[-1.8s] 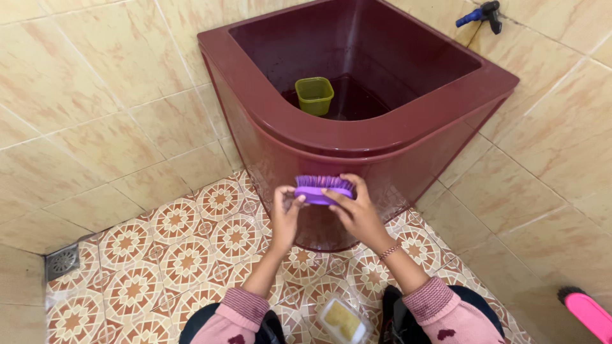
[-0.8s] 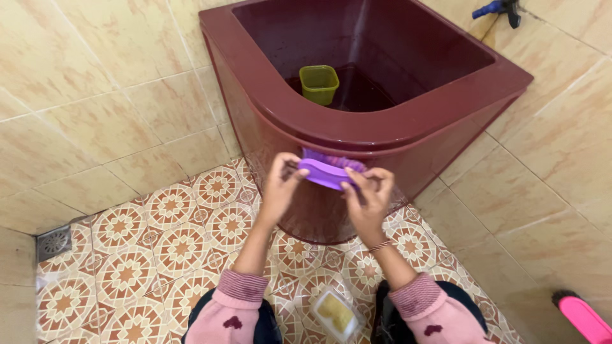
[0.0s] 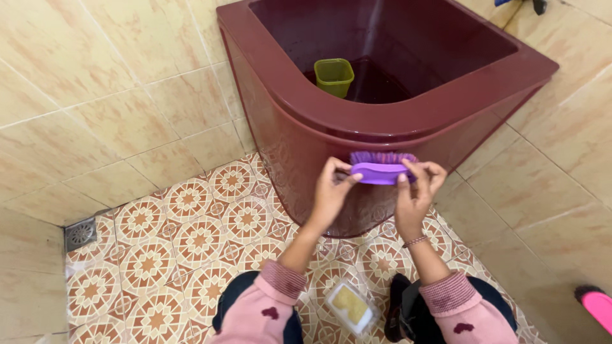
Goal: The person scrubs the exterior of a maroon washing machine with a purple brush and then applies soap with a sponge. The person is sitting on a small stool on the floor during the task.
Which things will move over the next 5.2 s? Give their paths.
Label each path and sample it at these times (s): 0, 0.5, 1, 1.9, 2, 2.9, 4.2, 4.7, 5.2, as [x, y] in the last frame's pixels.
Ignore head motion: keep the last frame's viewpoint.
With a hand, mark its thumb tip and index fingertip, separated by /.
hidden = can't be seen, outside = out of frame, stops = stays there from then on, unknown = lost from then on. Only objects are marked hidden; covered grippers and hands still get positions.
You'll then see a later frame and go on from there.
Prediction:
purple scrub brush: [382, 169] [350, 166] [379, 166] [376, 166] [358, 167] [376, 169] [400, 171] [396, 168] [379, 166]
left hand: [362, 174]/[351, 169] [330, 168]/[319, 159] [361, 178]/[348, 168] [359, 180]/[343, 168] [340, 178]/[326, 168] [357, 178]/[345, 163] [379, 187]/[371, 170] [377, 183]/[370, 168] [360, 176]/[355, 162]
right hand: [402, 175]/[403, 164] [366, 178]/[381, 161] [397, 171]/[405, 154] [394, 172]/[403, 155] [376, 175]/[384, 158] [393, 171]/[402, 156] [420, 170]/[426, 157] [418, 170]/[421, 160] [399, 170]/[404, 161]

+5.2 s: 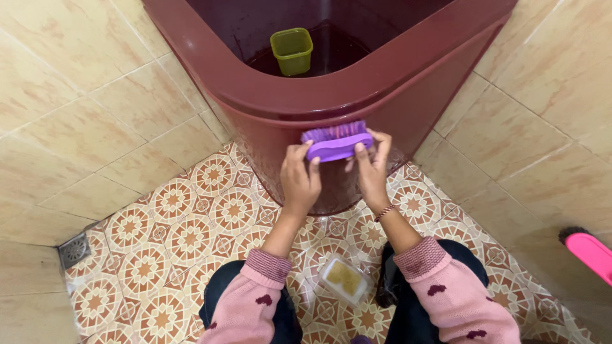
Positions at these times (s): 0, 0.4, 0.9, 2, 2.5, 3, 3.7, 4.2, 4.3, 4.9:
purple scrub brush: [338, 142] [363, 139] [341, 143] [392, 114] [405, 110] [399, 109] [318, 130] [327, 137] [339, 134] [339, 127]
left hand: [317, 156]/[310, 142] [347, 166]/[336, 149] [322, 163]/[314, 144] [373, 140]/[369, 123] [389, 135]/[383, 117] [382, 132]/[378, 115] [293, 144]/[291, 128] [303, 149]/[302, 132] [314, 148]/[313, 131] [313, 140]/[308, 119]
right hand: [359, 143]/[365, 132] [381, 135]/[392, 119] [361, 145]/[370, 131] [413, 117]/[429, 97] [422, 110]/[442, 95] [418, 107]/[431, 95] [330, 134]/[352, 122] [339, 143]/[358, 128] [352, 139]/[370, 125] [366, 124]/[372, 125]

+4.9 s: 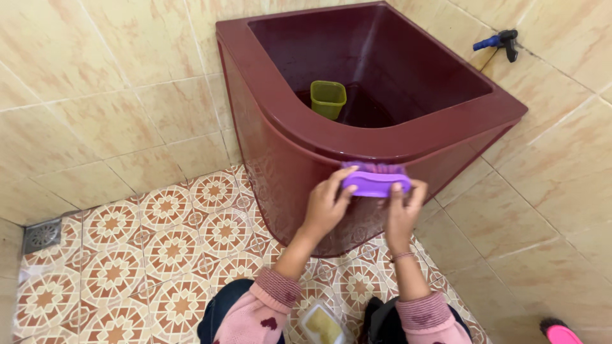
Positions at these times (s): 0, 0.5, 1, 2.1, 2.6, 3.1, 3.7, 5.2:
purple scrub brush: [375, 180] [335, 176] [380, 176] [386, 184] [311, 184] [314, 188] [298, 188] [284, 168]
left hand: [354, 185]/[353, 167] [308, 169]/[313, 151] [358, 184]/[355, 168] [360, 193]/[353, 179] [285, 188]/[284, 177] [289, 192]/[289, 181] [273, 183]/[273, 175] [267, 171]/[254, 163]
right hand: [398, 183]/[400, 185] [354, 185]/[361, 187] [408, 175]/[408, 175] [411, 189]/[413, 179] [329, 193]/[341, 184] [329, 200]/[342, 195] [309, 203]/[321, 199] [292, 187]/[296, 172]

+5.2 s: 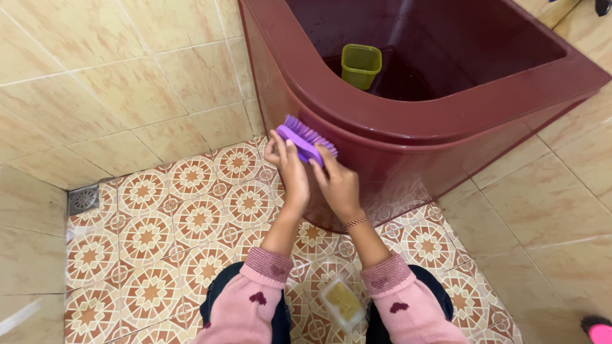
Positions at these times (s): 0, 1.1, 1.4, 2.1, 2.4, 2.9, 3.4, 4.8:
purple scrub brush: [305, 140] [322, 150] [326, 167] [351, 182] [352, 193] [369, 193] [398, 180] [457, 160]
left hand: [287, 143]/[273, 133] [296, 152]/[291, 144] [304, 164]/[299, 157] [331, 182]/[321, 177] [335, 195]/[324, 190] [353, 202]/[339, 195] [381, 193]/[367, 188] [448, 175]/[435, 172]
right hand: [313, 162]/[318, 145] [335, 169]/[340, 152] [338, 184]/[342, 168] [368, 195]/[370, 180] [370, 204]/[371, 187] [385, 205]/[385, 187] [415, 188]/[418, 171] [467, 161]/[478, 159]

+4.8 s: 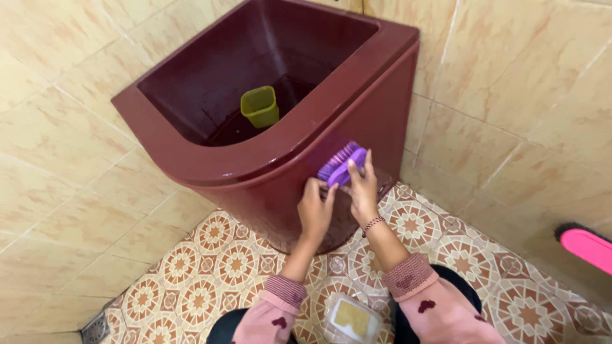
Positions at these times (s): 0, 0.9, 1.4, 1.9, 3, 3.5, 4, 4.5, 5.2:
purple scrub brush: [342, 165] [366, 137] [363, 154] [350, 179] [312, 220] [288, 231] [273, 215] [250, 213] [225, 214]
left hand: [335, 184]/[324, 187] [360, 161]/[350, 163] [360, 172]/[350, 173] [341, 200]/[331, 200] [299, 236]/[287, 232] [280, 238]/[278, 233] [265, 226]/[252, 221] [245, 221]/[227, 218] [214, 220]/[202, 214]
right hand: [351, 161]/[369, 150] [369, 139]/[388, 125] [363, 152]/[380, 138] [348, 182]/[361, 165] [317, 218]/[327, 210] [292, 231]/[303, 225] [276, 224]/[294, 212] [259, 224]/[255, 217] [246, 234]/[254, 213]

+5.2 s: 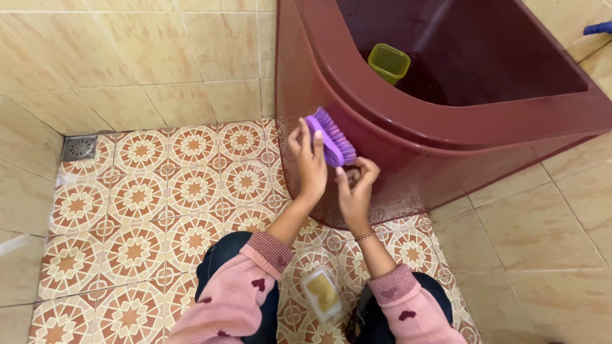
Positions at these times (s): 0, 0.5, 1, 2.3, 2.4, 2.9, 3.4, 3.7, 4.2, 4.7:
purple scrub brush: [329, 138] [331, 130] [320, 124] [330, 136] [328, 145] [379, 153] [419, 157] [410, 121] [375, 78] [332, 63]
left hand: [318, 135]/[302, 120] [323, 140]/[307, 117] [310, 132]/[301, 113] [307, 132]/[297, 120] [307, 142]/[303, 132] [353, 151]/[344, 137] [387, 158]/[383, 139] [384, 116]/[383, 106] [355, 67]/[356, 61] [312, 65]/[316, 48]
right hand: [339, 170]/[356, 156] [337, 169]/[349, 148] [332, 159]/[336, 141] [354, 161]/[349, 144] [351, 166]/[344, 150] [396, 170]/[403, 159] [435, 170]/[456, 150] [439, 150]/[452, 105] [388, 88]/[384, 67] [349, 71]/[341, 50]

